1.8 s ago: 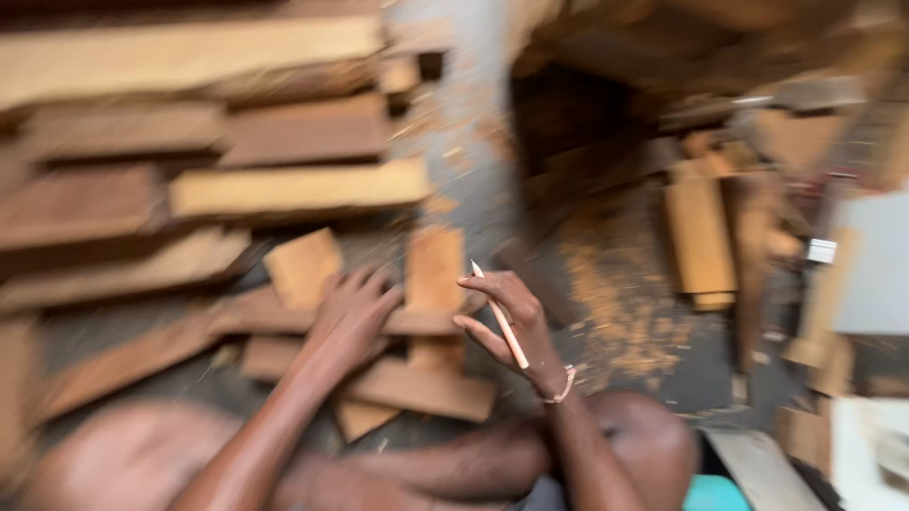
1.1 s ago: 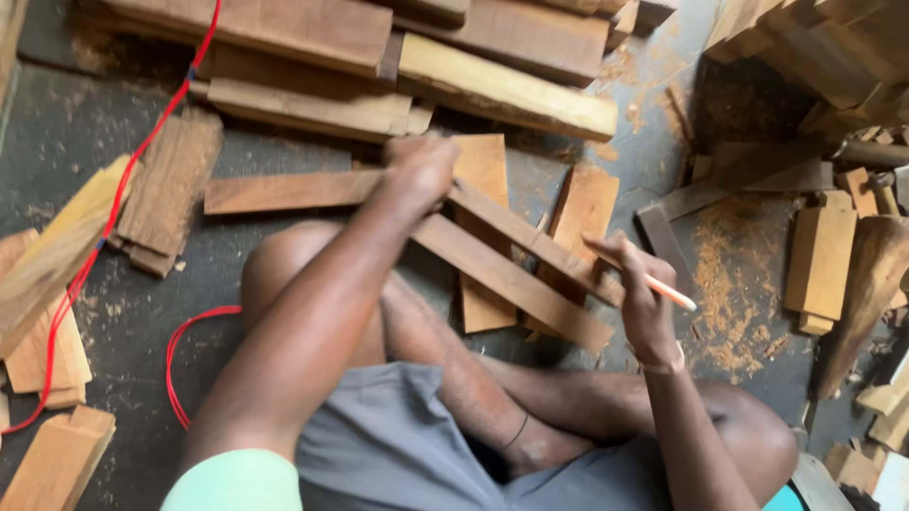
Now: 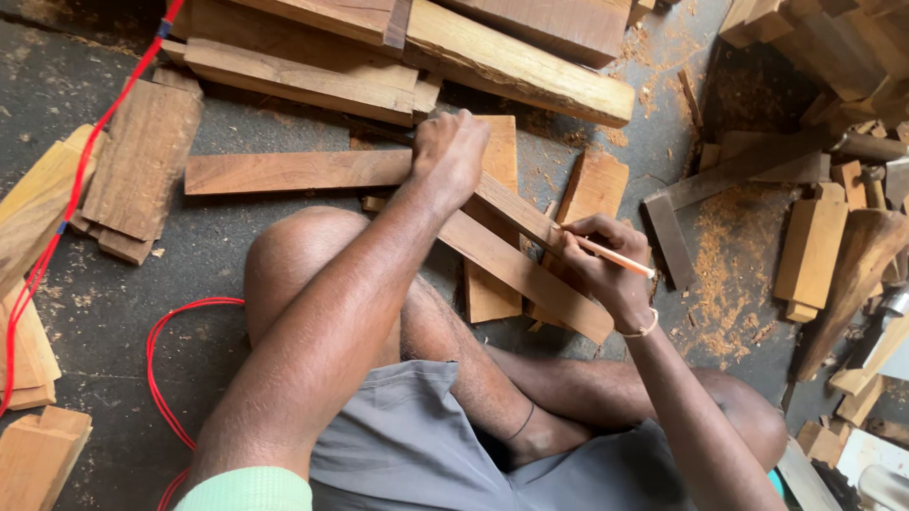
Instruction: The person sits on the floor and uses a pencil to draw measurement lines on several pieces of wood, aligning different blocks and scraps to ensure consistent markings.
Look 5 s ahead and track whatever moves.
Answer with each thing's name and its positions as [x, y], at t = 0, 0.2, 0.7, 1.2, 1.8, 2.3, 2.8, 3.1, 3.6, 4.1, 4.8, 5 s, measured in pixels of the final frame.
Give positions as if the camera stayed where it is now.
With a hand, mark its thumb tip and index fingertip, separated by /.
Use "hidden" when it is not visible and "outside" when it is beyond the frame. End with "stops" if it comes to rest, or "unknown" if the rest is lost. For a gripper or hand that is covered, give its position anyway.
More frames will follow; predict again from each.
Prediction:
peach-colored pencil: [608, 254] [624, 278] [569, 323] [591, 301] [583, 263] [560, 267] [592, 293] [599, 302] [658, 328] [599, 296] [594, 305] [606, 302]
wooden strip with dark knot: [517, 212] [517, 215] [533, 213] [533, 213] [533, 213] [533, 213] [533, 213] [533, 213] [533, 213] [533, 213] [558, 224] [580, 236]
plain brown wooden strip: [511, 265] [511, 265] [494, 250] [496, 232] [486, 230] [485, 230] [499, 236] [504, 239] [516, 247] [515, 242] [533, 252] [588, 273]
left hand: [452, 152]/[451, 154] [448, 149]/[449, 153] [424, 237]/[427, 151] [436, 178]/[434, 183] [443, 177]/[427, 176] [452, 188]/[430, 183] [451, 182]/[429, 179] [445, 175]/[430, 178] [459, 174]/[426, 171] [445, 178]/[434, 176] [473, 176]/[489, 113] [519, 264]/[537, 197]
right hand: [563, 240]/[564, 237] [582, 259]/[584, 254] [539, 327]/[545, 295] [569, 298]/[569, 272] [535, 259]/[536, 248] [521, 253]/[523, 251] [552, 278]/[555, 271] [563, 286]/[564, 281] [622, 290]/[615, 275] [573, 309]/[582, 273] [581, 306]/[588, 284] [591, 305]/[597, 286]

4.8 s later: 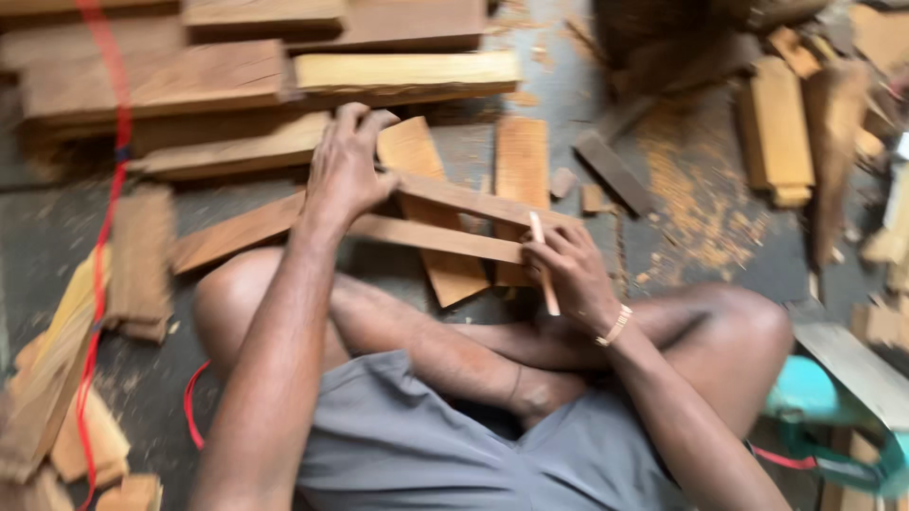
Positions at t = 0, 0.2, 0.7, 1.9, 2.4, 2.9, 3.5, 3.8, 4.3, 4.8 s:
peach-colored pencil: [544, 264] [554, 257] [640, 220] [626, 216] [633, 230] [651, 224] [627, 240] [619, 236] [499, 229] [517, 237]
wooden strip with dark knot: [476, 202] [488, 208] [478, 204] [438, 138] stops
plain brown wooden strip: [433, 240] [477, 244] [479, 221] [441, 162] stops
wooden strip with angled end: [263, 224] [263, 224] [263, 224] [274, 223] [195, 203] [508, 218] [504, 243] [496, 245] [479, 240] [484, 241]
left hand: [399, 183]/[389, 122] [465, 248]/[465, 181] [454, 193]/[470, 165] [238, 249]/[245, 220] [101, 277]/[74, 204] [436, 170]/[464, 192] [400, 251]/[404, 219] [402, 249]/[399, 210] [376, 217]/[382, 228] [376, 222]/[382, 228]
right hand: [534, 268]/[530, 247] [542, 264]/[539, 246] [598, 218]/[614, 198] [588, 205]/[599, 195] [579, 211]/[604, 194] [594, 243]/[615, 202] [588, 215]/[597, 257] [585, 201]/[601, 203] [467, 235]/[466, 224] [481, 242]/[480, 232]

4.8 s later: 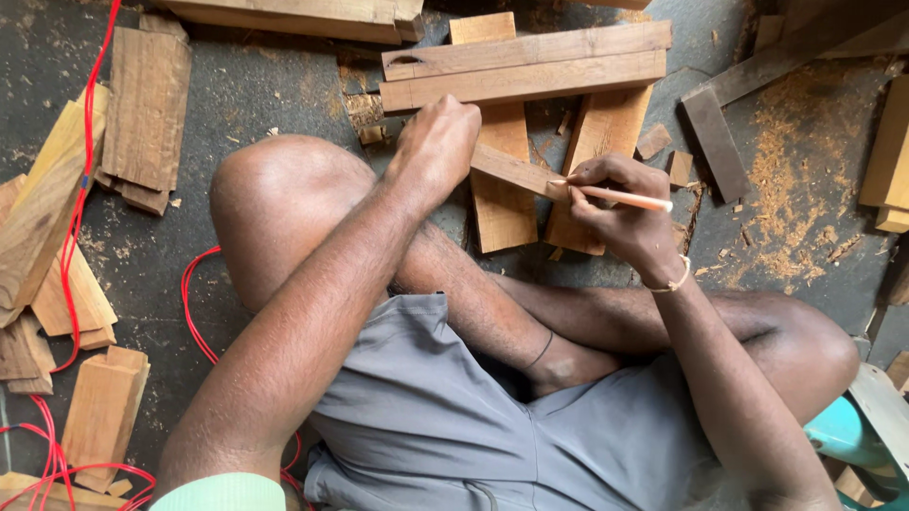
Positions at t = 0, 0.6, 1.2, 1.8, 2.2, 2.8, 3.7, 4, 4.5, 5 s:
peach-colored pencil: [618, 196] [745, 201] [726, 185] [766, 188] [710, 212] [691, 224] [682, 215] [683, 215] [681, 228] [678, 229]
wooden strip with angled end: [557, 187] [569, 194] [574, 179] [517, 167] [511, 169] [506, 164] stops
left hand: [448, 140]/[453, 149] [448, 137]/[456, 143] [458, 174]/[444, 144] [569, 212]/[584, 168] [571, 213]/[597, 172] [571, 212]/[586, 170] [569, 213]/[583, 176] [570, 215]/[581, 178] [559, 208]/[579, 174] [563, 210]/[582, 166]
right hand: [573, 191]/[576, 180] [691, 169]/[684, 153] [681, 203]/[698, 173] [771, 169]/[726, 153] [649, 196]/[656, 184] [635, 198]/[657, 193] [635, 197]/[652, 192] [634, 197]/[650, 193] [627, 216]/[639, 215] [626, 224]/[634, 218]

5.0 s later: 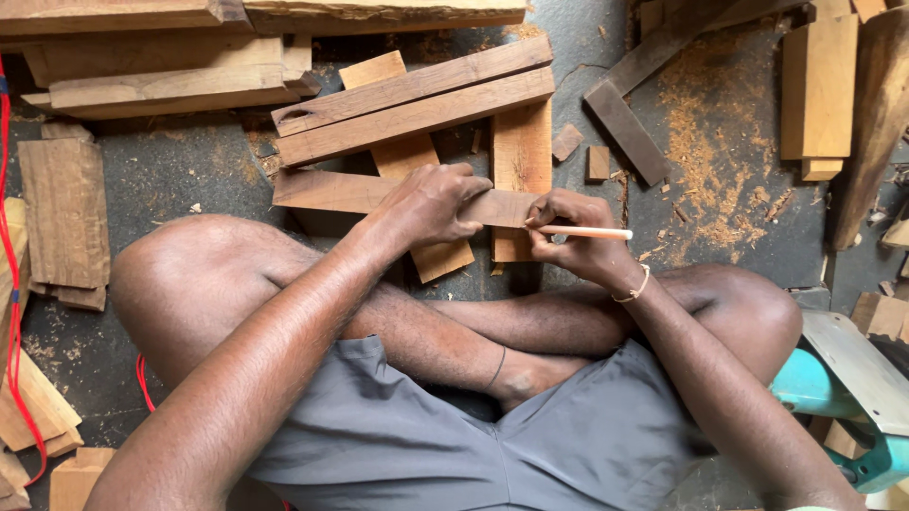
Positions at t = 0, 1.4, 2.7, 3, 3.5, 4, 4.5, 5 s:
peach-colored pencil: [582, 231] [639, 136] [446, 192] [448, 193] [446, 195] [473, 177] [454, 198] [448, 198]
wooden strip with angled end: [408, 199] [473, 166] [493, 183] [490, 182] [491, 183] stops
left hand: [476, 230]/[485, 184] [464, 185]/[483, 153] [382, 212]/[388, 170] [378, 212]/[387, 175] [376, 213]/[386, 177] [396, 216]/[392, 175] [396, 221]/[389, 185] [396, 221]/[388, 182]
right hand: [534, 235]/[539, 228] [585, 130]/[592, 123] [404, 206]/[408, 197] [406, 205]/[407, 199] [404, 209]/[407, 199] [424, 180]/[428, 177] [408, 184]/[423, 185] [403, 186]/[417, 184]

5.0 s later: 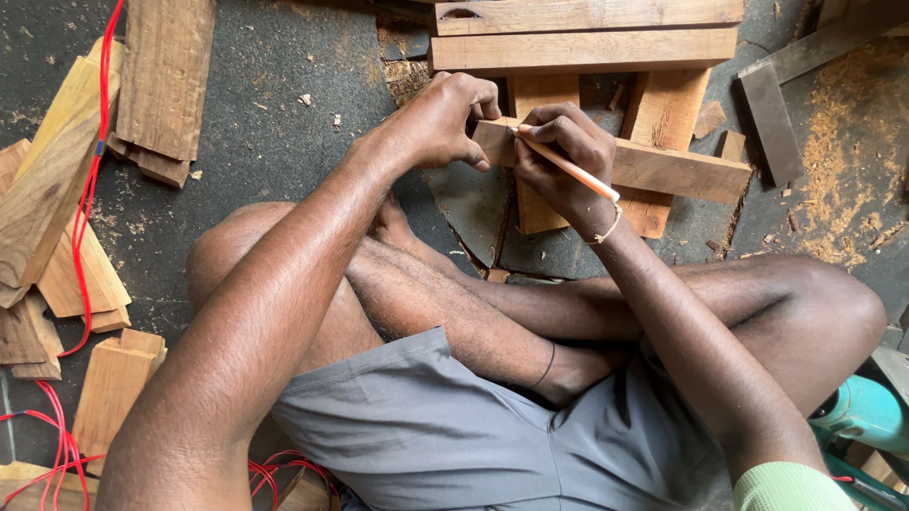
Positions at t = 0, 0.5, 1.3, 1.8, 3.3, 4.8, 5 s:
peach-colored pencil: [568, 165] [569, 163] [667, 145] [609, 173] [582, 156] [593, 150] [581, 158]
wooden strip with angled end: [614, 162] [614, 162] [604, 150] [624, 123] [621, 155] [625, 161] [622, 162]
left hand: [486, 172]/[488, 124] [486, 172]/[489, 126] [479, 171]/[485, 114] [489, 112]/[488, 146] [491, 161]/[485, 121] [488, 153]/[486, 129] [486, 150]/[484, 128]
right hand: [517, 136]/[538, 139] [517, 135]/[536, 139] [612, 111]/[615, 100] [561, 152]/[558, 136] [526, 166]/[535, 160] [534, 135]/[547, 136] [530, 133]/[546, 141]

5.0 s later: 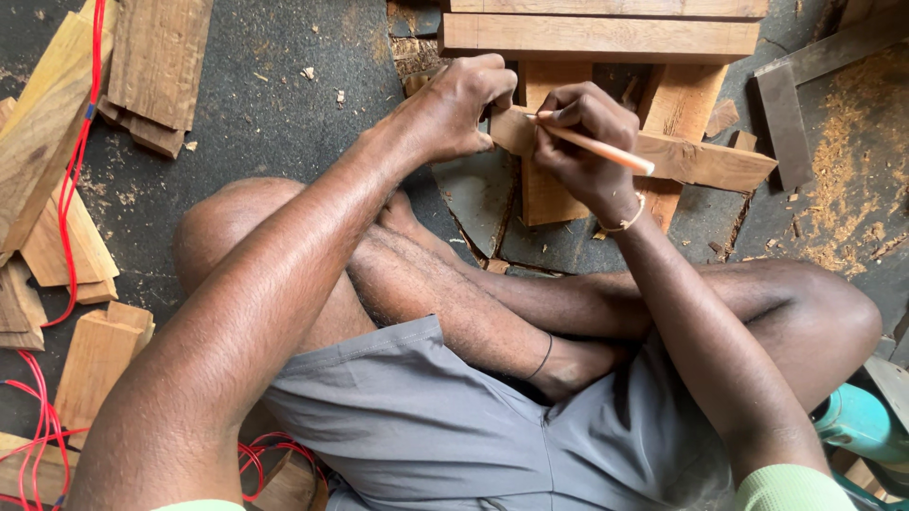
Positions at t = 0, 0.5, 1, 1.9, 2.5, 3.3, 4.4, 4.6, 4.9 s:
peach-colored pencil: [592, 145] [583, 156] [584, 155] [583, 153] [852, 171] [745, 182] [727, 188] stops
wooden strip with angled end: [633, 150] [629, 149] [629, 147] [630, 148] [551, 137] [539, 133] stops
left hand: [493, 133]/[492, 109] [491, 134]/[507, 106] [491, 132]/[507, 101] [487, 134]/[509, 101] [460, 119]/[478, 81] [600, 169]/[638, 122] stops
right hand: [540, 116]/[557, 125] [532, 123]/[554, 130] [532, 121]/[553, 128] [532, 120]/[556, 128] [750, 135]/[762, 137] [678, 179]/[693, 172] [668, 176]/[680, 175] stops

